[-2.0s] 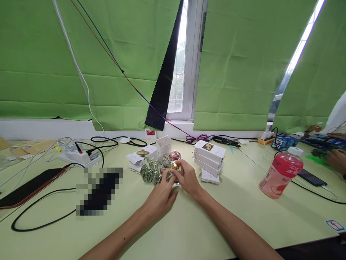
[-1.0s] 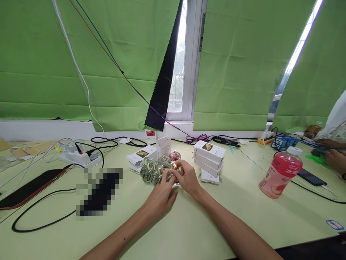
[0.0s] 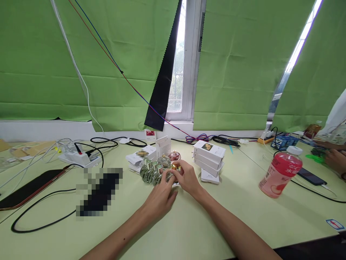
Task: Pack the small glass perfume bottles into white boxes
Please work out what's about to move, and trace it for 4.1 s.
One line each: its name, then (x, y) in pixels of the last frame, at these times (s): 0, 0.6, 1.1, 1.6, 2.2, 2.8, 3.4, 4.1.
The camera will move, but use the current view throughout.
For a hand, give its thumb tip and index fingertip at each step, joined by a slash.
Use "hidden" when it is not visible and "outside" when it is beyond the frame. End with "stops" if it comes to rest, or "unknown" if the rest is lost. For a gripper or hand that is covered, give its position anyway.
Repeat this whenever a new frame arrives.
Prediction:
gold bottle cap: (175, 168) (175, 167) (175, 167) (176, 167) (176, 167) (170, 170) (165, 172) (164, 172)
left hand: (174, 190)/(178, 181) (174, 190)/(178, 181) (174, 190)/(177, 182) (174, 190)/(178, 181) (173, 188)/(180, 178) (171, 185)/(176, 181) (179, 197)/(182, 200) (180, 194)/(182, 198)
right hand: (172, 170)/(172, 165) (176, 167)/(171, 163) (175, 167)/(171, 165) (172, 168)/(175, 168) (173, 168)/(174, 167) (174, 168)/(169, 165) (174, 170)/(166, 166) (183, 166)/(179, 162)

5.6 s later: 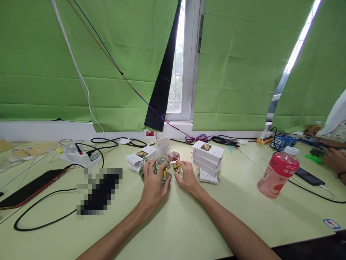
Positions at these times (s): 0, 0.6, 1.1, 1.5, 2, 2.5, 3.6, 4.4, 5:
clear glass perfume bottle: (164, 162) (164, 162) (164, 162) (164, 162) (169, 165) (172, 167) (174, 173) (175, 178) (174, 178)
left hand: (167, 176)/(167, 165) (163, 178)/(168, 170) (176, 197)/(183, 199) (178, 206)/(181, 211) (177, 206)/(180, 210) (176, 203)/(178, 207) (175, 195)/(178, 200) (176, 190)/(185, 180) (174, 189)/(182, 179)
right hand: (177, 174)/(175, 164) (178, 172)/(174, 163) (172, 176)/(163, 164) (171, 175)/(162, 165) (174, 174)/(167, 170) (174, 176)/(168, 169) (175, 170)/(180, 176) (177, 164)/(182, 178) (184, 172)/(182, 170)

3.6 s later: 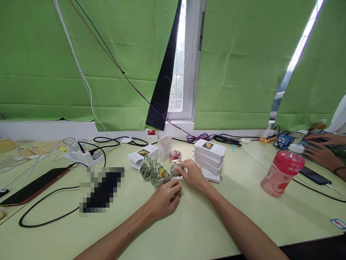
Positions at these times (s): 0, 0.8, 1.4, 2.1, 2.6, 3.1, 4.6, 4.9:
left hand: (176, 193)/(179, 198) (177, 188)/(186, 178) (176, 187)/(183, 178) (176, 188)/(184, 176) (176, 189)/(185, 176) (176, 189)/(183, 183) stops
right hand: (176, 168)/(182, 174) (178, 162)/(183, 176) (185, 170)/(183, 168) (183, 164)/(179, 168) (180, 163)/(176, 163) (177, 166)/(175, 166) stops

